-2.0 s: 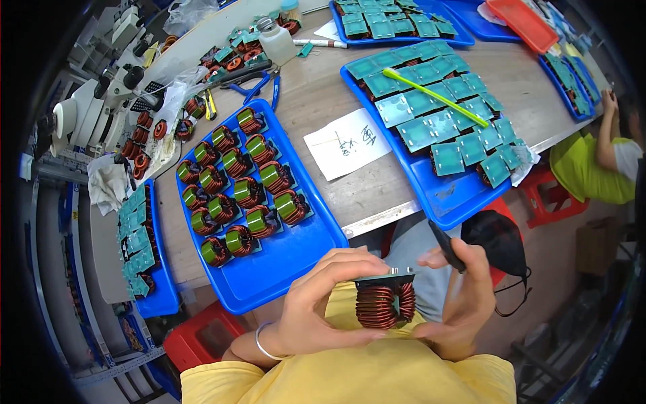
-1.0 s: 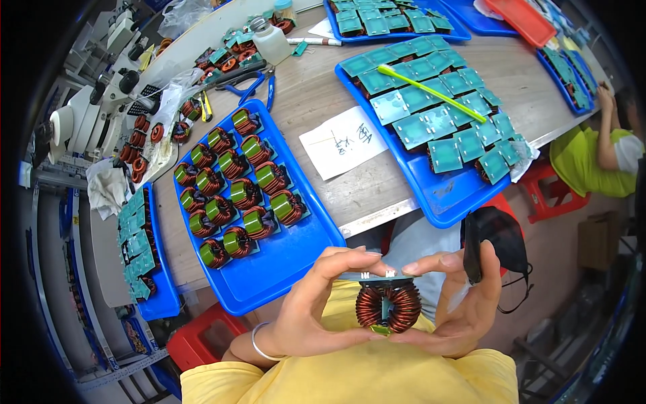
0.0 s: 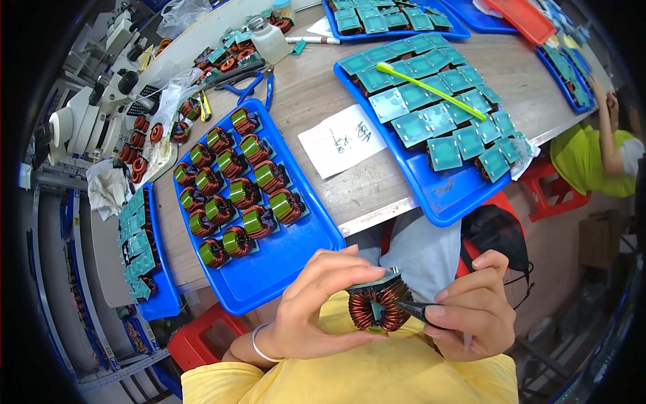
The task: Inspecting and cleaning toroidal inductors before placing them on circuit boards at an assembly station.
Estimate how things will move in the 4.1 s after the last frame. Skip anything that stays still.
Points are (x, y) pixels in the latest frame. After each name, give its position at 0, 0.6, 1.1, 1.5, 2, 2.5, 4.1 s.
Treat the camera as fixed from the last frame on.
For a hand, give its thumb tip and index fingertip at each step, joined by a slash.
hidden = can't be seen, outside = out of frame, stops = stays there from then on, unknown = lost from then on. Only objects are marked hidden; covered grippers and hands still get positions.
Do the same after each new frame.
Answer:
copper toroidal inductor on green board: (380, 302) (374, 301) (373, 297) (373, 297) (371, 297) (372, 297) (368, 293)
black tweezers: (421, 311) (402, 300) (399, 295) (400, 291) (398, 289) (398, 286) (393, 281)
left hand: (380, 335)/(376, 271) (382, 328)/(380, 271) (383, 324)/(378, 272) (385, 325)/(380, 266) (385, 327)/(379, 265) (384, 328)/(378, 267) (382, 319)/(375, 259)
right hand: (408, 327)/(423, 315) (404, 315)/(410, 297) (403, 308)/(409, 293) (413, 301)/(413, 293) (410, 300)/(414, 287) (403, 300)/(408, 287) (399, 295)/(402, 283)

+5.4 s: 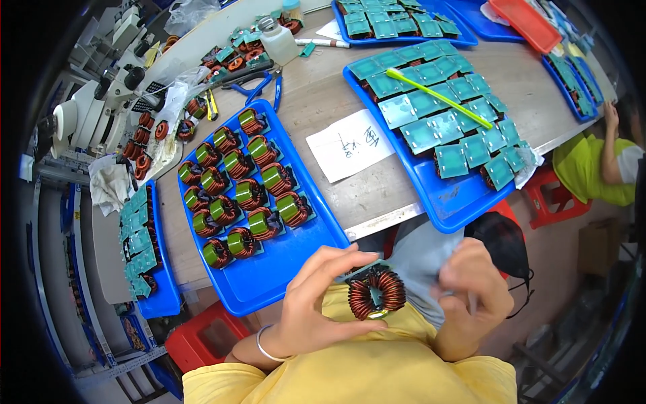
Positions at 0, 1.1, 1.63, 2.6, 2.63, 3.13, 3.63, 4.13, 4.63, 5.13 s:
copper toroidal inductor on green board: (376, 290) (247, 287) (233, 282) stops
copper toroidal inductor on green board: (450, 162) (450, 162) (450, 162) (402, 309) (401, 311) (389, 321) (393, 315) (392, 307) (393, 302) (380, 283)
black tweezers: hidden (364, 200) (379, 206) (409, 219) (404, 220) (453, 254) (480, 259) (477, 248) (481, 268) (456, 216)
left hand: (383, 323)/(372, 254) (267, 307)/(235, 279) (240, 303)/(216, 273) (394, 341)/(405, 296) (395, 345)/(406, 302) (395, 355)/(387, 301) (394, 355)/(389, 292) (396, 347)/(389, 287) (378, 317)/(392, 287) (378, 313)/(370, 264)
right hand: (407, 312)/(431, 276) (344, 282)/(381, 184) (474, 191)/(510, 145) (421, 340)/(416, 193) (422, 340)/(407, 196) (404, 354)/(463, 231) (397, 348)/(487, 245) (398, 341)/(485, 235) (392, 338)/(493, 252) (424, 276)/(459, 205)

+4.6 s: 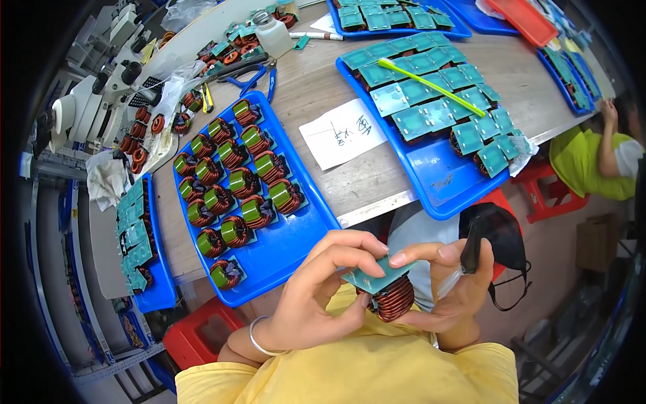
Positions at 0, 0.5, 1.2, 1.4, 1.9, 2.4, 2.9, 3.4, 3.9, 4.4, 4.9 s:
copper toroidal inductor on green board: (385, 289) (372, 271) (325, 247) (333, 238) (328, 234) (326, 221) (322, 236) (335, 242) (350, 266) (363, 278) (369, 288)
black tweezers: (471, 248) (445, 198) (350, 162) stops
lime green toothbrush: (432, 86) (432, 86) (432, 86) (422, 81) (392, 254) (346, 336) (396, 261) (416, 253) (423, 142) (428, 153) (428, 153)
left hand: (368, 303)/(381, 271) (369, 300)/(359, 248) (335, 277)/(304, 231) (338, 262)/(302, 222) (334, 257)/(296, 228) (335, 242)/(308, 207) (338, 258)/(301, 219) (348, 275)/(317, 220) (351, 305)/(339, 239) (361, 310)/(353, 253) (370, 329)/(355, 250)
right hand: (384, 326)/(482, 231) (415, 262)/(448, 188) (406, 114)/(405, 93) (445, 87)/(446, 83) (431, 266)/(410, 256) (388, 325)/(367, 323) (415, 291)/(395, 273) (439, 271)/(431, 249) (431, 148)/(428, 134) (397, 271)/(402, 204) (369, 316)/(378, 258)

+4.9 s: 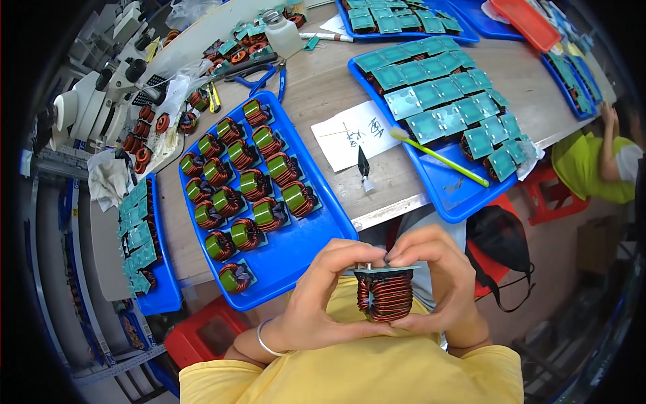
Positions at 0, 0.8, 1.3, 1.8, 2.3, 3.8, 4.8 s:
copper toroidal inductor on green board: (385, 291) (375, 290) (378, 294) (383, 292) (386, 294) (381, 275) (291, 279)
left hand: (387, 332)/(375, 254) (385, 329)/(356, 265) (385, 331)/(377, 257) (380, 330)/(369, 262) (375, 331)/(361, 266) (357, 291)/(370, 239) (233, 279)/(294, 237)
right hand: (387, 319)/(399, 261) (377, 317)/(384, 247) (380, 326)/(382, 264) (383, 329)/(387, 262) (383, 326)/(388, 257) (364, 307)/(379, 248) (450, 194)/(469, 156)

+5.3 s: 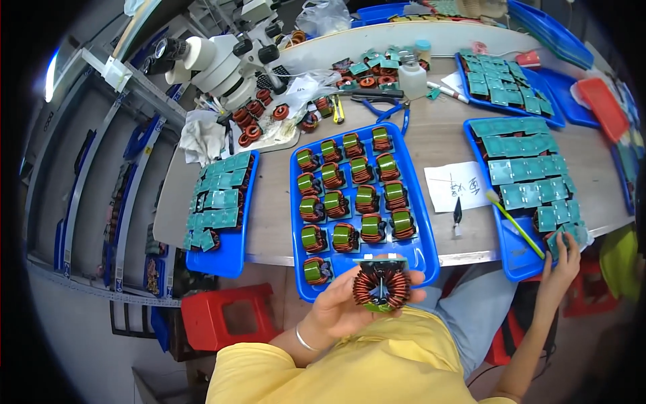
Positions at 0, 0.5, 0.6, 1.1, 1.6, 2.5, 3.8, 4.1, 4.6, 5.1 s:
copper toroidal inductor on green board: (382, 285) (284, 241) (237, 243) (220, 234) (229, 240) stops
copper toroidal inductor on green board: (558, 245) (560, 250) (559, 248) (572, 256) (485, 301) (474, 315) (470, 307) (474, 313) (483, 309) (487, 312)
left hand: (349, 281)/(399, 254) (277, 260)/(273, 215) (247, 255)/(224, 227) (226, 245)/(215, 225) (391, 335)/(385, 253) (441, 355)/(467, 298) (442, 350)/(452, 293) (443, 353)/(455, 294) (441, 346)/(454, 286) (438, 350)/(459, 293)
right hand: (553, 255)/(562, 233) (558, 253)/(570, 237) (560, 249)/(570, 233) (566, 269)/(583, 249) (482, 306)/(495, 275) (442, 350)/(474, 300) (437, 348)/(479, 291) (438, 344)/(463, 304) (446, 343)/(473, 301) (452, 345)/(481, 300)

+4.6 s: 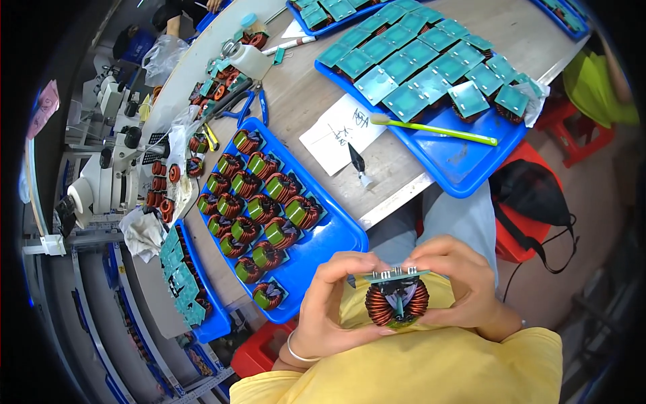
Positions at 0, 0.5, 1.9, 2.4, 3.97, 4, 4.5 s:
copper toroidal inductor on green board: (396, 297) (398, 301) (396, 312) (381, 293) (380, 299) stops
black tweezers: (357, 162) (357, 162) (357, 162) (357, 162) (415, 296) stops
left hand: (396, 331)/(367, 265) (398, 334)/(379, 270) (403, 345)/(385, 277) (402, 333)/(373, 266) (413, 322)/(377, 269) stops
right hand: (407, 320)/(409, 265) (410, 324)/(411, 267) (400, 341)/(426, 280) (403, 257)/(412, 201) (426, 309)/(433, 291) stops

